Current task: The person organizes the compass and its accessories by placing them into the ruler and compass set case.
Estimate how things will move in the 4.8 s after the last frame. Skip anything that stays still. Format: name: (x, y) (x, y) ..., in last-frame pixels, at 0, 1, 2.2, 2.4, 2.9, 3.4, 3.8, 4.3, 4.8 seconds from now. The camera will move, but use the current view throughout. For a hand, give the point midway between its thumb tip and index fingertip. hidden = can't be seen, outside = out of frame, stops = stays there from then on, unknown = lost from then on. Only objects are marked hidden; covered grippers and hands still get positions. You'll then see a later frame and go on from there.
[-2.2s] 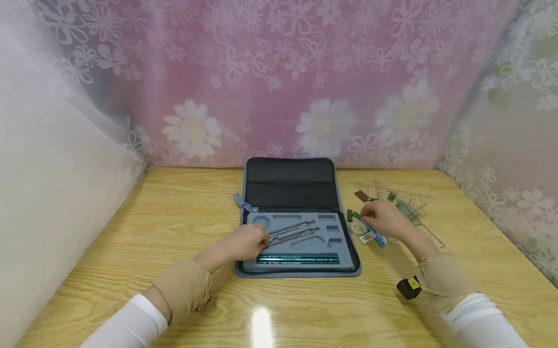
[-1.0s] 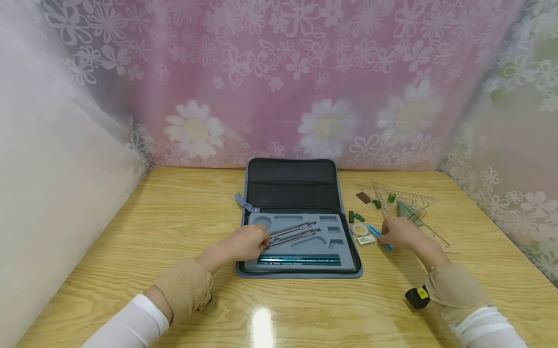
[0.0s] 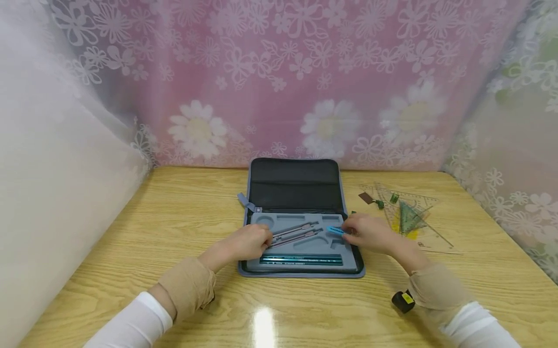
blue utility knife: (339, 232) (307, 245) stops
small white tape roll: (362, 229) (362, 229) (362, 229) (362, 229) (362, 229) (362, 229) (361, 228) (359, 221) (298, 218)
left hand: (275, 246) (275, 246) (274, 246) (274, 246) (274, 245) (272, 240) (266, 231) stops
right hand: (348, 235) (314, 243) (317, 243) (317, 242) (332, 230) (363, 225) (360, 227) (359, 221) (301, 218)

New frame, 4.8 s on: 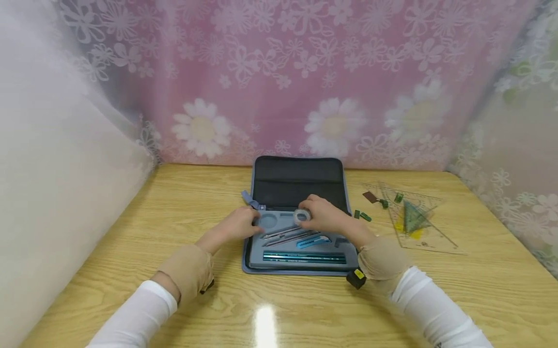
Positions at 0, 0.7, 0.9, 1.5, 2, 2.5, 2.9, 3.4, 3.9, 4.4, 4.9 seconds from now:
small white tape roll: (302, 217) (267, 218) (268, 219) (269, 218) (270, 217) (268, 217) (269, 216) (269, 221) stops
white eraser: (373, 240) (373, 240) (373, 240) (373, 240) (373, 240) (373, 240) (373, 240) (373, 240) (369, 238) (344, 212) (332, 216)
right hand: (304, 217) (272, 220) (271, 220) (276, 219) (277, 220) (276, 223) (277, 222) (350, 222) (374, 239) (353, 216) (342, 216)

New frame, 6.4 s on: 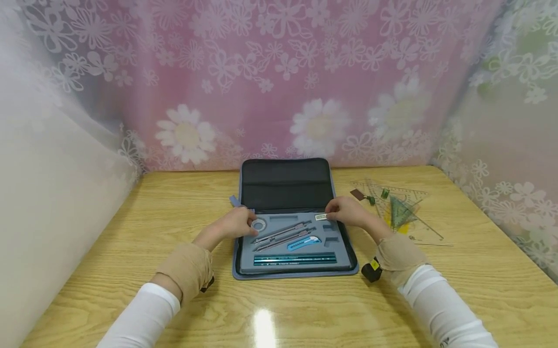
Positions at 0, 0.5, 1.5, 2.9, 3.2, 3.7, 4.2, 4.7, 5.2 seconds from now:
small green lead case: (354, 214) (354, 214) (354, 214) (332, 200) (315, 204) (293, 215) stops
right hand: (332, 216) (332, 217) (363, 206) (335, 199) (319, 202) (297, 215) (294, 217) (295, 217) (326, 205)

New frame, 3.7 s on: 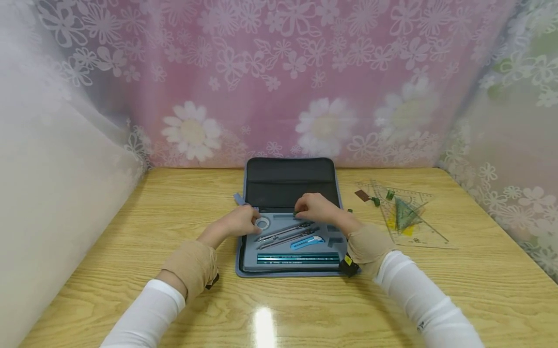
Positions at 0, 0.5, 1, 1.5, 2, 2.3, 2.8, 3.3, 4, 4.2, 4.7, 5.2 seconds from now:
small green lead case: (350, 211) (350, 211) (350, 211) (350, 213) (349, 214) (352, 214) (332, 205) (292, 214) (280, 217) stops
right hand: (301, 214) (298, 216) (299, 216) (330, 205) (356, 211) (361, 217) (340, 208) (302, 213) (289, 216) stops

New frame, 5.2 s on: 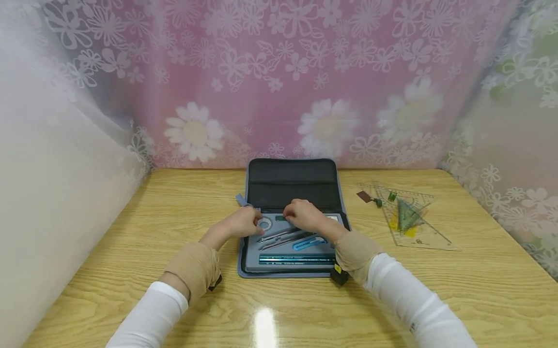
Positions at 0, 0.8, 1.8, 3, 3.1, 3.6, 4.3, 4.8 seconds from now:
green angled compass attachment: (378, 202) hidden (369, 201) (334, 241) (334, 241) (334, 240) (339, 241) (340, 241)
left hand: (271, 224) (270, 224) (270, 224) (275, 226) (281, 226) (336, 243) stops
right hand: (292, 217) (372, 194) (374, 205) (341, 240) (342, 240) (342, 240) (349, 238) (351, 239)

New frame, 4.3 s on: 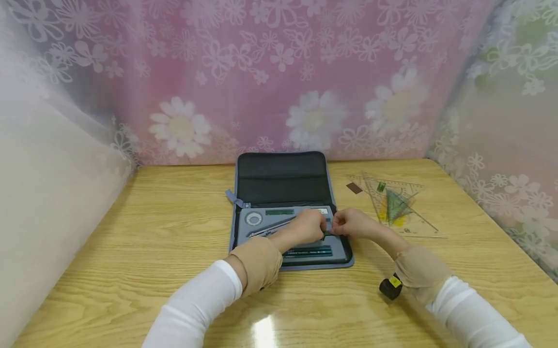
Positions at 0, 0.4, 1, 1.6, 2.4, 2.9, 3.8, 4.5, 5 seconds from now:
green pencil sharpener: (381, 187) (381, 187) (381, 187) (381, 187) (376, 185) (374, 184) (323, 220) stops
left hand: (327, 235) (324, 234) (325, 232) (321, 236) (254, 213) stops

